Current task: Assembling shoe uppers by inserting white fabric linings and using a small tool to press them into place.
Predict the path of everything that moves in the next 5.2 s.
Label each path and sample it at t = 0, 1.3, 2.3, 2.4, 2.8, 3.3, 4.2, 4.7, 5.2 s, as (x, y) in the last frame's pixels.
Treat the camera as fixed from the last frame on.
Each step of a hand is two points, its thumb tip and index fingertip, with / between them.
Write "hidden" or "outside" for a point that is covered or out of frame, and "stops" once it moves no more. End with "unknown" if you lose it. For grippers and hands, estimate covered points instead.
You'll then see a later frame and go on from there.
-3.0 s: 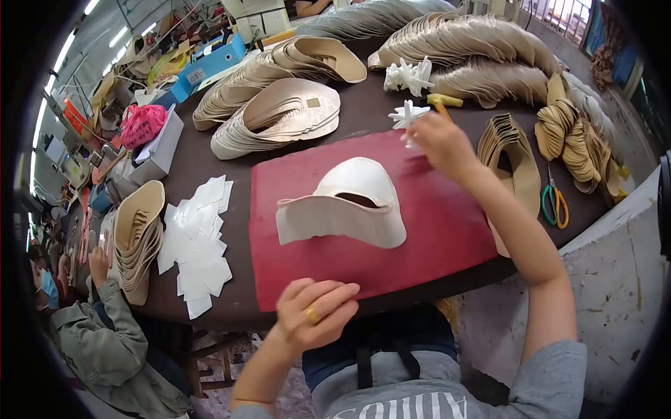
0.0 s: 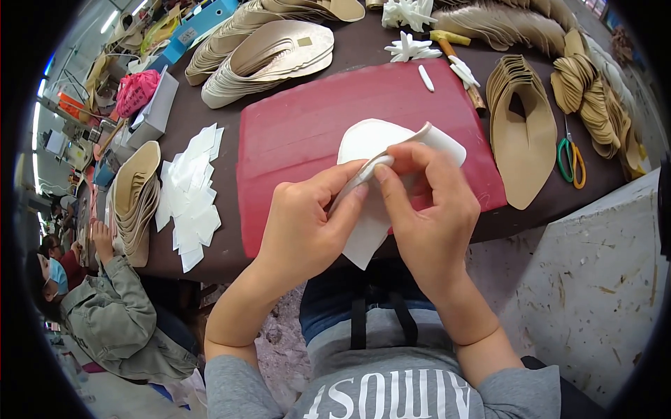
cream satin shoe upper: (377, 183) (371, 192) (383, 164) (364, 183) (345, 243) (345, 243) (345, 243) (325, 236) (321, 169)
tan shoe lining: (522, 147) (522, 147) (522, 147) (526, 143) (525, 177) (377, 176) (355, 202) (358, 198) (381, 137)
left hand: (355, 195)/(362, 167) (374, 223)/(390, 178) (367, 208)/(382, 170) (378, 262)/(396, 230) (487, 178)/(464, 162) (334, 159)/(323, 141) (323, 213)/(306, 188) (398, 255)/(399, 213) (411, 210)/(403, 168)
right hand: (386, 178)/(398, 156) (444, 130)/(435, 124) (485, 209)/(493, 186) (517, 215)/(523, 191) (551, 195)/(552, 195) (431, 161)/(425, 123) (411, 198)/(407, 181) (423, 158)/(415, 142) (417, 135)/(405, 122)

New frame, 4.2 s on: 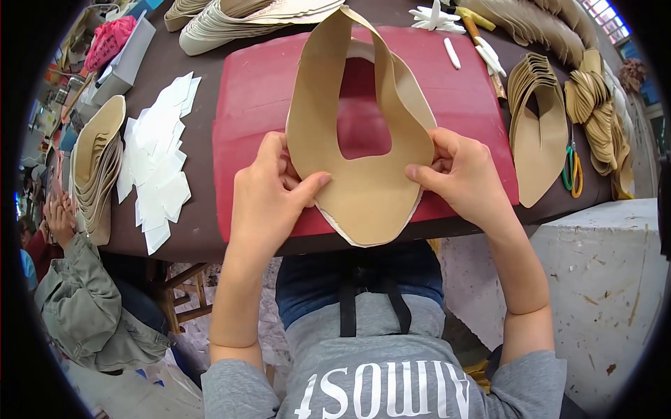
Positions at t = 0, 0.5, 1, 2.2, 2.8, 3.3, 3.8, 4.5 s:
cream satin shoe upper: (338, 228) (319, 213) (320, 131) (274, 67) (384, 107) (341, 90) (427, 68) (454, 78)
tan shoe lining: (365, 180) (369, 175) (400, 103) (341, 77) (436, 52) (370, 69) (481, 79) (490, 89)
left hand: (316, 182)/(297, 151) (399, 237)/(407, 192) (416, 188)/(413, 139) (412, 141)/(406, 113) (437, 113)/(433, 92) (437, 95)/(437, 85) (420, 113)/(418, 113) (424, 112)/(426, 101)
right hand: (419, 175)/(416, 154) (439, 133)/(431, 113) (435, 105)/(423, 88) (454, 81)/(450, 71) (465, 81)/(468, 71) (456, 73)/(471, 70) (460, 102)/(476, 103) (459, 96)/(467, 97)

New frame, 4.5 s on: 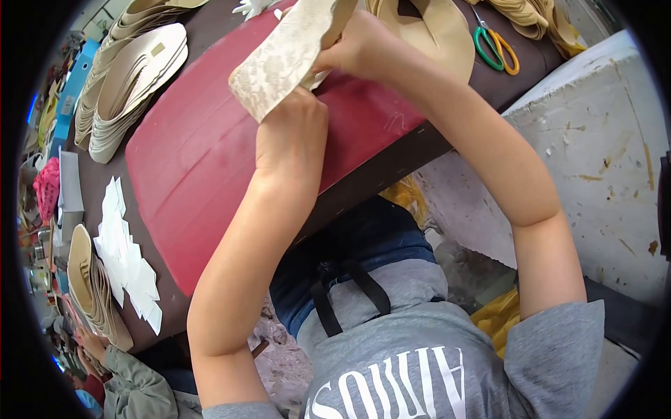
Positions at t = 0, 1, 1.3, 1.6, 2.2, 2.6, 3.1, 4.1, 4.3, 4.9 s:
cream satin shoe upper: (288, 54) (310, 37) (228, 66) (163, 183) (159, 214) (155, 213) (167, 214) (177, 230) (188, 239) (183, 257)
tan shoe lining: (333, 37) (333, 60) (334, 32) (246, 155) (215, 154) (207, 150) (225, 165) (231, 160) (241, 159) (235, 171)
left hand: (288, 102)/(285, 91) (310, 79)/(307, 72) (283, 97)/(279, 92) (191, 230)/(193, 208) (228, 241)/(203, 219) (223, 239)/(204, 218) (218, 254)/(208, 235) (193, 279)/(195, 276) (196, 281)/(198, 277) (173, 293)/(171, 285)
right hand: (318, 63)/(331, 57) (347, 52)/(366, 48) (363, 61)/(377, 49) (293, 178)/(260, 167) (258, 179)/(237, 175) (246, 181)/(225, 177) (267, 200)/(243, 193) (215, 249)/(202, 247) (211, 251)/(198, 245) (215, 281)/(186, 257)

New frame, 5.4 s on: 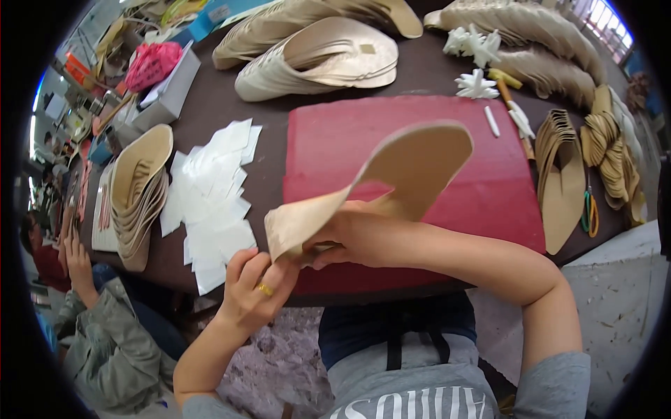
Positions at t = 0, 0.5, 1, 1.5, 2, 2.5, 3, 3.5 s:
cream satin shoe upper: (309, 217) (329, 223) (321, 234) (330, 197) (322, 188) (334, 198) (341, 201) (315, 152)
tan shoe lining: (414, 173) (439, 176) (437, 179) (432, 195) (434, 188) (437, 190) (437, 189) (432, 204)
left hand: (284, 268)/(293, 262) (289, 263)/(298, 261) (288, 268)/(296, 265) (296, 262)/(310, 244) (355, 258)/(364, 242) (366, 250)/(372, 235) (365, 266)/(373, 241) (392, 269)/(395, 237)
right hand: (319, 262)/(313, 250) (327, 260)/(316, 238) (341, 286)/(324, 274) (416, 251)/(401, 233) (418, 260)/(405, 237) (439, 240)/(427, 232) (455, 227)/(441, 221) (436, 257)/(425, 246)

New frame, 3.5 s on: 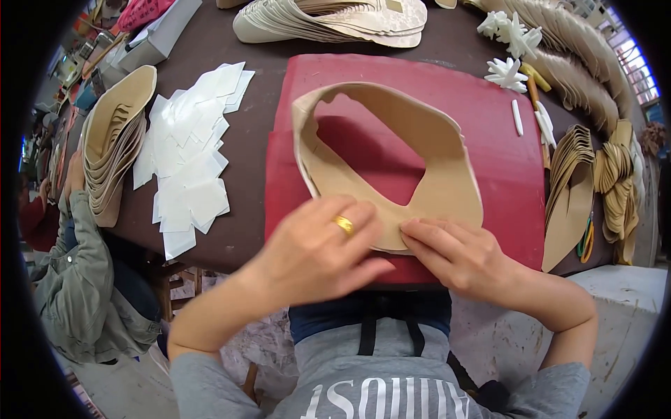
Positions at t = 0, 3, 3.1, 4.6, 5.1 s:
cream satin shoe upper: (305, 110) (365, 192) (370, 184) (319, 158) (402, 140)
tan shoe lining: (430, 189) (318, 302) (319, 301) (412, 113) (466, 126)
left hand: (374, 253)/(384, 219) (383, 213)/(367, 198) (382, 215)/(366, 199) (354, 250)/(369, 228) (412, 261)/(419, 258)
right hand: (425, 248)/(414, 233) (411, 139)/(439, 154) (410, 135)/(439, 151) (440, 248)/(434, 234) (463, 268)/(453, 251)

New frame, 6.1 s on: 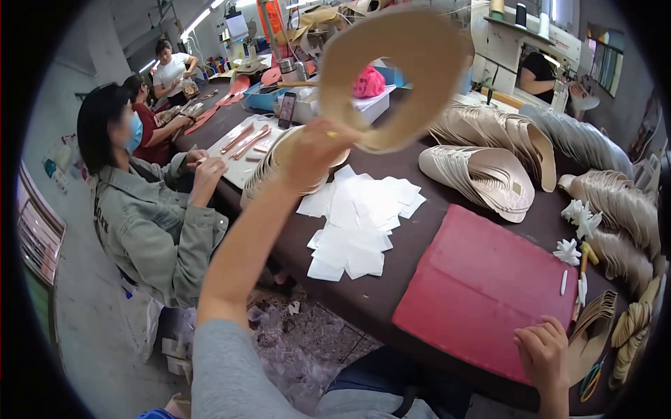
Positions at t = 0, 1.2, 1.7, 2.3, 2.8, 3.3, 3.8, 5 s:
cream satin shoe upper: (393, 105) (311, 166) stops
tan shoe lining: (404, 68) (322, 140) stops
cream satin shoe upper: (491, 178) (570, 141) (495, 295) (495, 295) (495, 295) (495, 295) (495, 295) (534, 240)
white fabric sheet: hidden hidden hidden (398, 197) (393, 200) (388, 197) (390, 231) (583, 233)
left hand: (350, 147)/(360, 140) (472, 209)/(485, 196) (383, 214)/(375, 204) (381, 202)/(380, 193) (374, 200)/(377, 191) (367, 199)/(375, 185) (373, 193)/(381, 189) (545, 264)/(557, 244)
right hand: (514, 334)/(516, 330) (587, 152)/(586, 141) (440, 223)/(431, 214) (404, 189)/(401, 183) (397, 184)/(398, 178) (397, 186)/(396, 178) (422, 245)/(418, 244) (565, 282)/(584, 257)

